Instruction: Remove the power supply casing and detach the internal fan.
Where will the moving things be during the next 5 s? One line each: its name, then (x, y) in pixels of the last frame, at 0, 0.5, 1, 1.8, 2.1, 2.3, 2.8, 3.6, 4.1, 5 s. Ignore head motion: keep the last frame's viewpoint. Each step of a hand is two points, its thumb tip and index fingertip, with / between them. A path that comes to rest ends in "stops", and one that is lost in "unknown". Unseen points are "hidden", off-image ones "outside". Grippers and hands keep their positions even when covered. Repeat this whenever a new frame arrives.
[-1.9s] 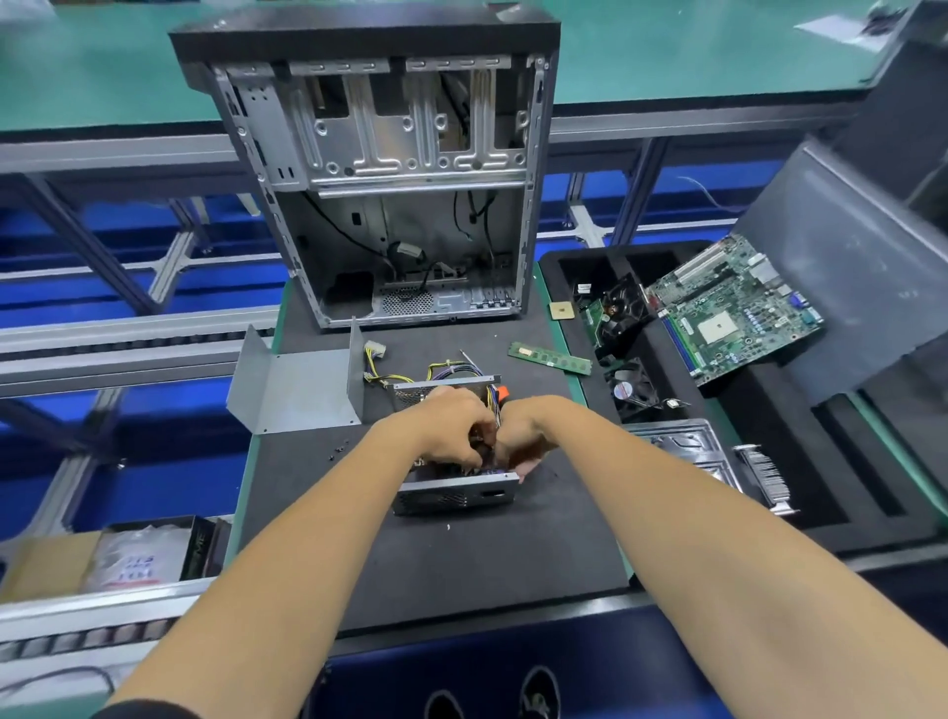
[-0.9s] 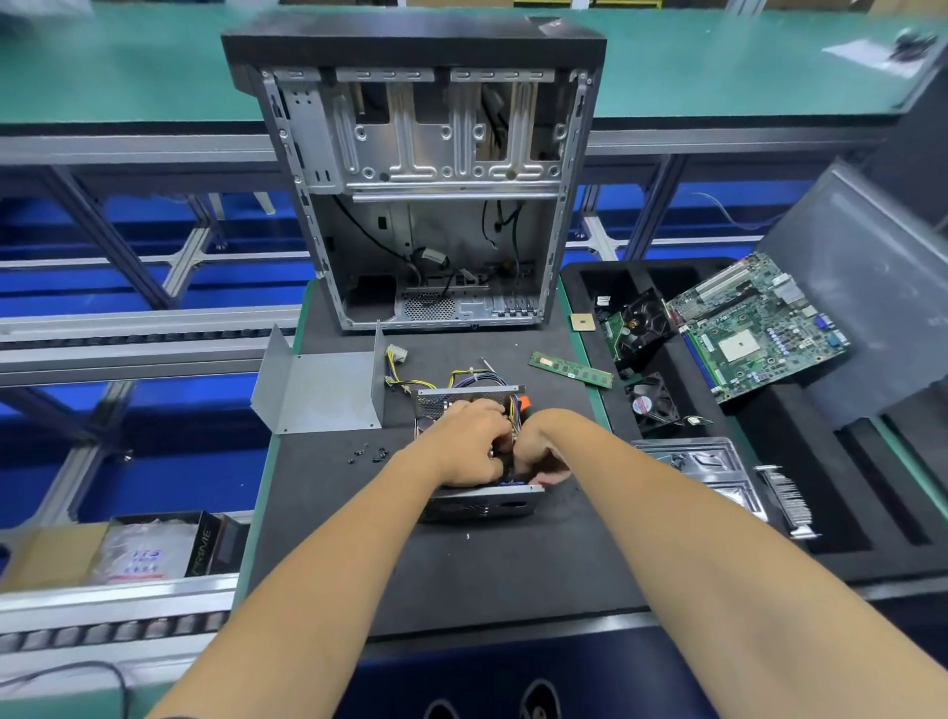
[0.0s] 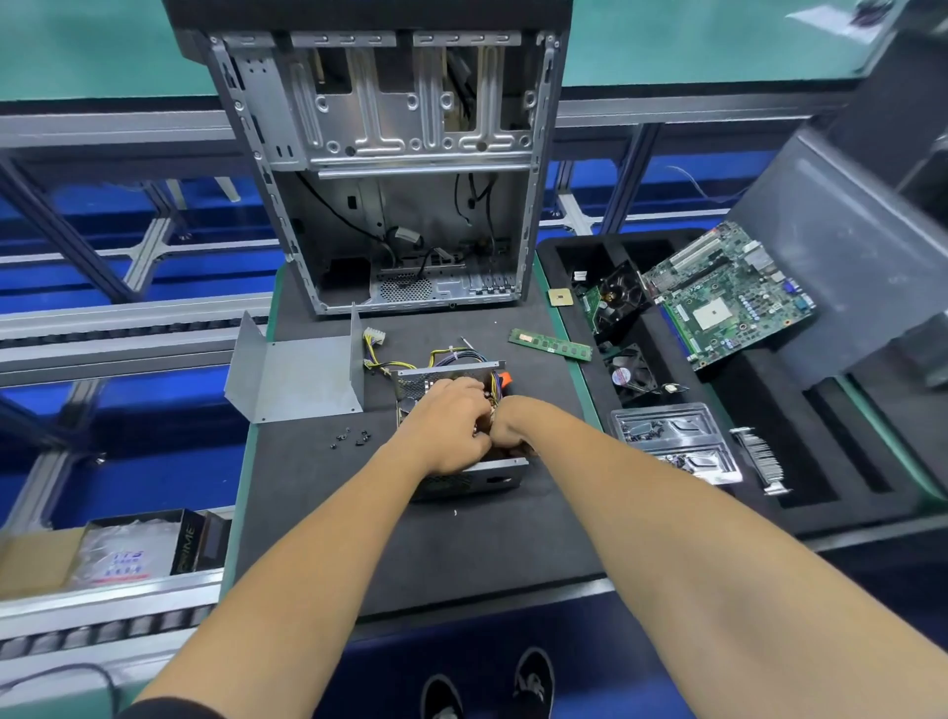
black cooling fan with white label: hidden hidden hidden hidden hidden hidden (432, 464) (434, 457) (429, 456) (404, 386)
left hand: (481, 435)/(475, 430) (476, 418)/(477, 426) (483, 418)/(489, 419) (440, 414)/(441, 417) (435, 440)/(423, 452) (428, 461)/(416, 465) (431, 463)/(422, 462) (434, 465)/(419, 455) (434, 486)/(418, 460) (403, 356)/(398, 353)
right hand: (503, 432)/(507, 436) (498, 442)/(504, 449) (502, 419)/(506, 428) (479, 438)/(480, 438) (456, 443)/(447, 442) (452, 457)/(447, 455) (454, 455)/(451, 453) (451, 465)/(450, 443) (444, 457)/(447, 442) (401, 355)/(411, 353)

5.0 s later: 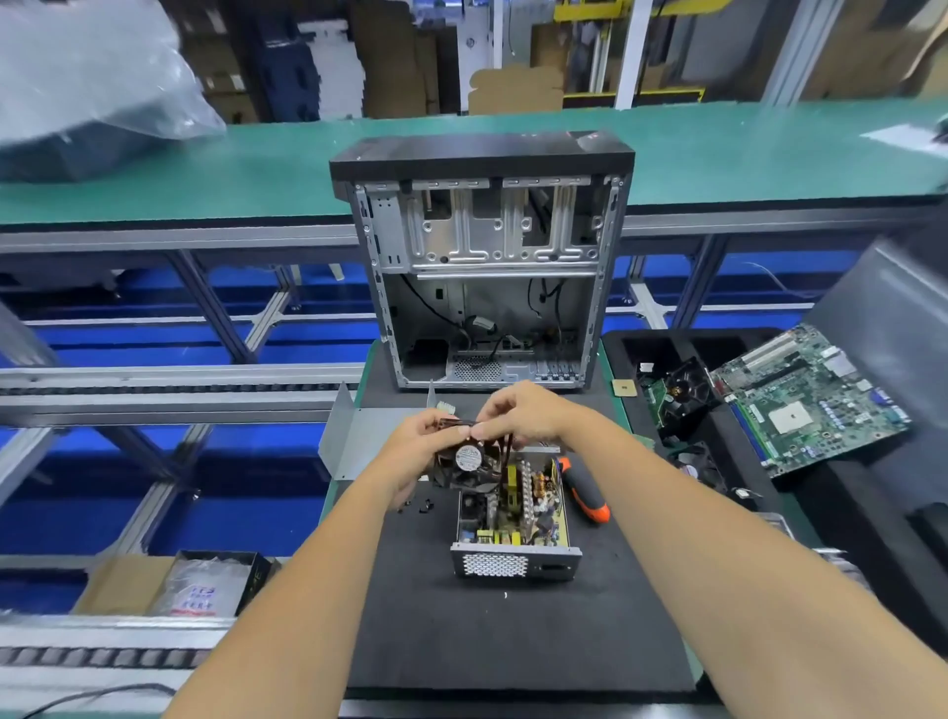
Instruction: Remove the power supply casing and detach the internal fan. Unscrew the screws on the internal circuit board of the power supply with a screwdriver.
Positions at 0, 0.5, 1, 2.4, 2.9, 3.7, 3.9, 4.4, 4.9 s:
black cooling fan with white label: (468, 458) (409, 417) (373, 417) (377, 436) stops
orange and black screwdriver: (575, 476) (575, 476) (575, 476) (575, 476) (570, 465) (538, 370) (485, 389) (442, 429) (440, 420)
left hand: (470, 431)/(466, 428) (424, 460)/(404, 365) (375, 443)/(372, 381) (448, 407)/(455, 408) (470, 469)/(474, 469) (440, 469)/(444, 478) (451, 476)/(455, 475) stops
right hand: (468, 431)/(477, 430) (414, 384)/(438, 401) (366, 389)/(377, 389) (497, 369)/(504, 371) (569, 456)/(577, 455) (501, 379)/(511, 379) (497, 397)/(480, 400) (457, 412)/(454, 410) (445, 409)/(454, 402)

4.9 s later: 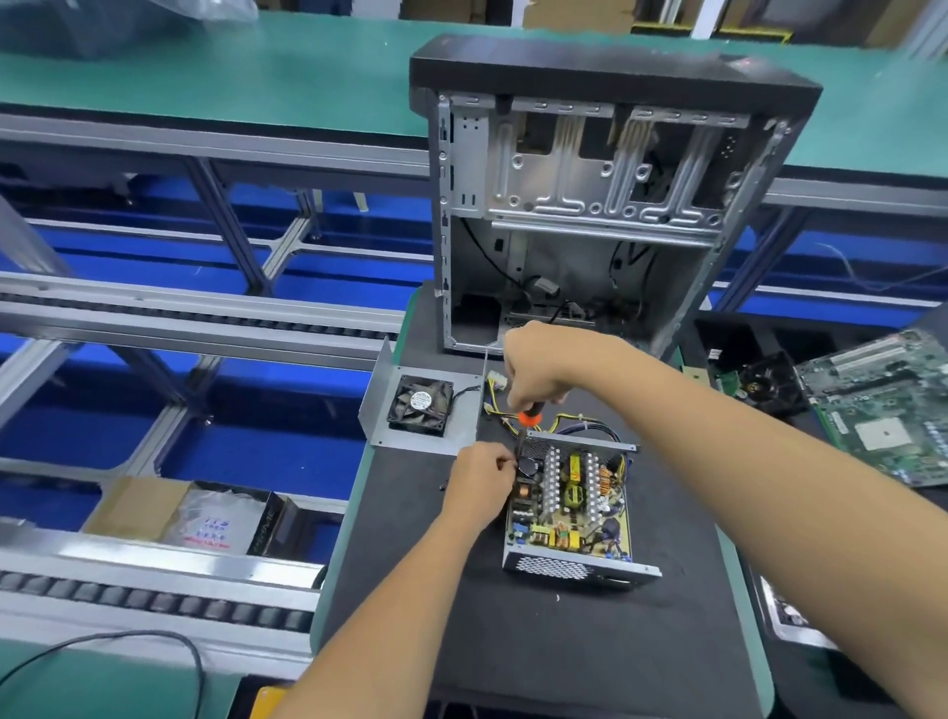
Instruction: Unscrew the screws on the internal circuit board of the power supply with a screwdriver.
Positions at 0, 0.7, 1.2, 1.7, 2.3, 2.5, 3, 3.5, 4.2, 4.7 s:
orange and black screwdriver: (530, 417) (535, 423) (538, 431) (547, 437) hidden hidden hidden (554, 431) (548, 424) (553, 414)
right hand: (521, 395)/(537, 389) (525, 400)/(545, 402) (531, 402)/(538, 392) (529, 400)/(533, 399) (527, 403)/(530, 396) (524, 407)/(525, 398) (519, 413)/(521, 409) (533, 393)/(535, 388) (535, 391)/(535, 382) (532, 390)/(544, 373)

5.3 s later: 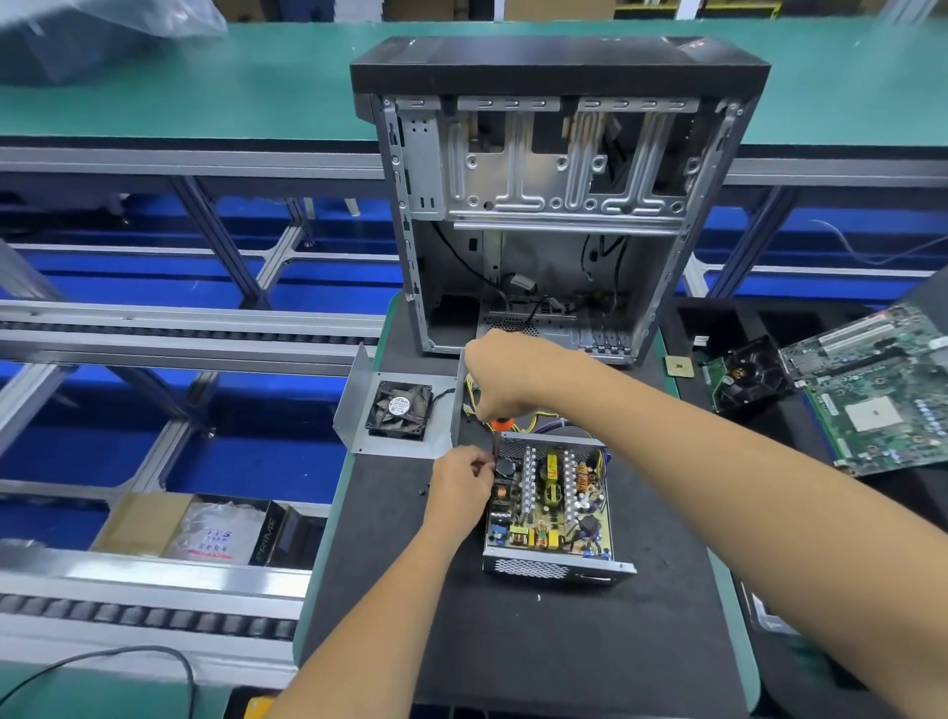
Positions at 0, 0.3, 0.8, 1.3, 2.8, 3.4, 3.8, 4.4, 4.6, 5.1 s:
right hand: (491, 395)/(496, 385) (496, 396)/(500, 387) (493, 395)/(499, 385) (494, 396)/(499, 385) (491, 402)/(488, 396) (472, 420)/(470, 414) (476, 417)/(475, 415) (489, 400)/(509, 395) (489, 398)/(505, 385) (495, 401)/(505, 387)

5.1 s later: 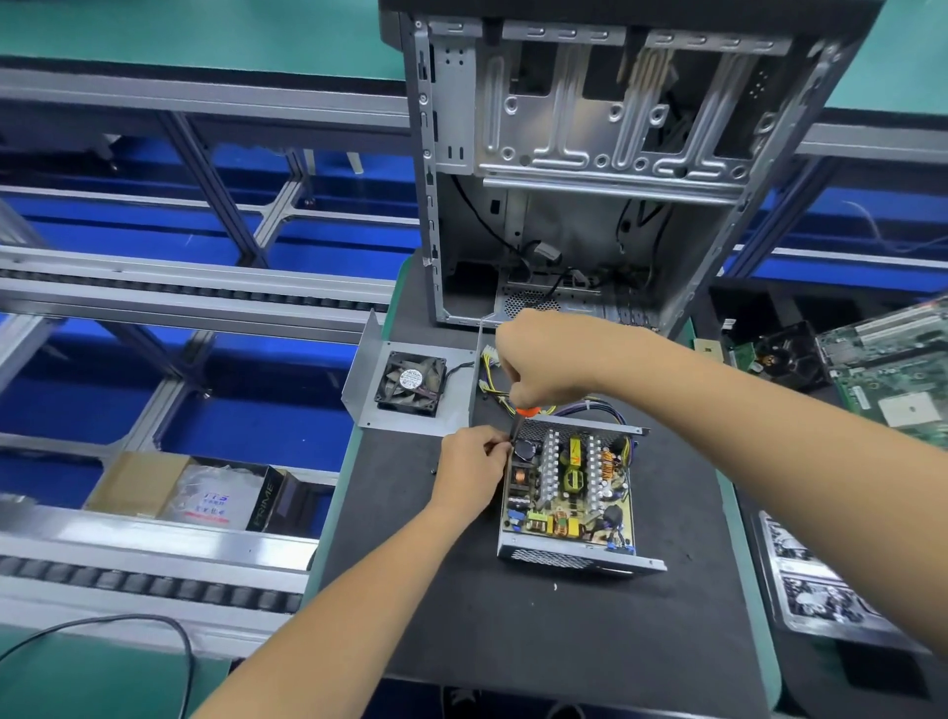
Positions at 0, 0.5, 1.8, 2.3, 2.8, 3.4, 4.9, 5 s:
orange and black screwdriver: (526, 411) (527, 414) hidden (531, 405) (529, 406) (526, 415) (530, 392) (530, 393)
right hand: (524, 382)/(540, 367) (528, 383)/(548, 372) (518, 390)/(520, 384) (544, 391)/(540, 400) (542, 390)/(545, 391) (513, 373)/(538, 384) (539, 395)/(513, 373) (536, 396)/(516, 379)

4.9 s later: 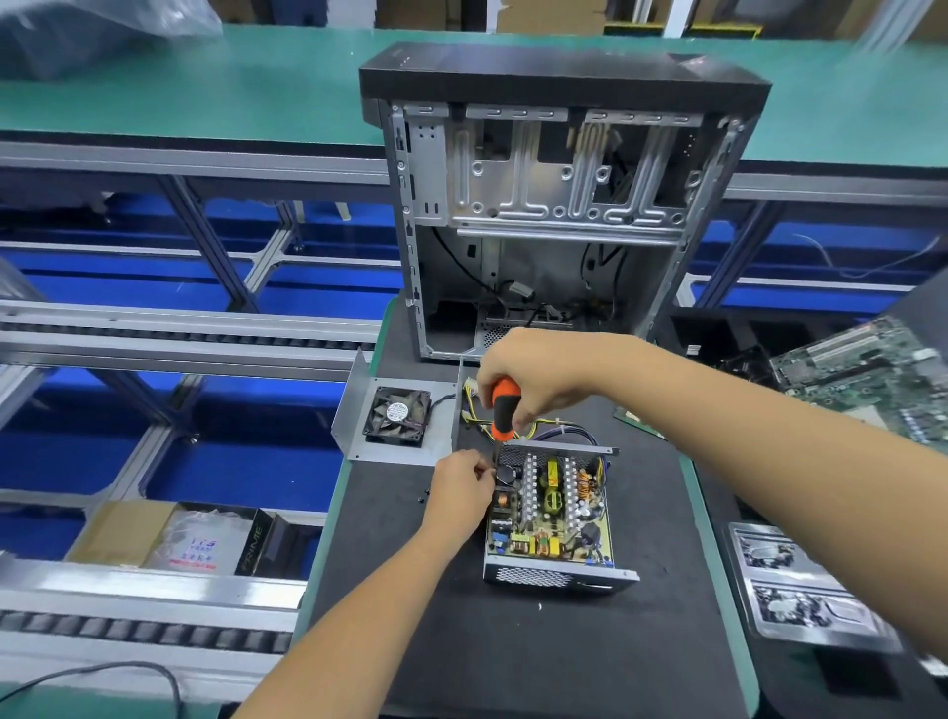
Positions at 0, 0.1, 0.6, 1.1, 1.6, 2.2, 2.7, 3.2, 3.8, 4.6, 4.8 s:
right hand: (512, 418)/(488, 400) (509, 420)/(491, 405) (504, 411)/(490, 395) (475, 381)/(490, 379) (471, 383)/(493, 385) (488, 395)/(489, 389) (493, 399)/(487, 383) (483, 392)/(488, 381) (502, 400)/(485, 388) (484, 389)/(500, 388) (508, 409)/(484, 407)

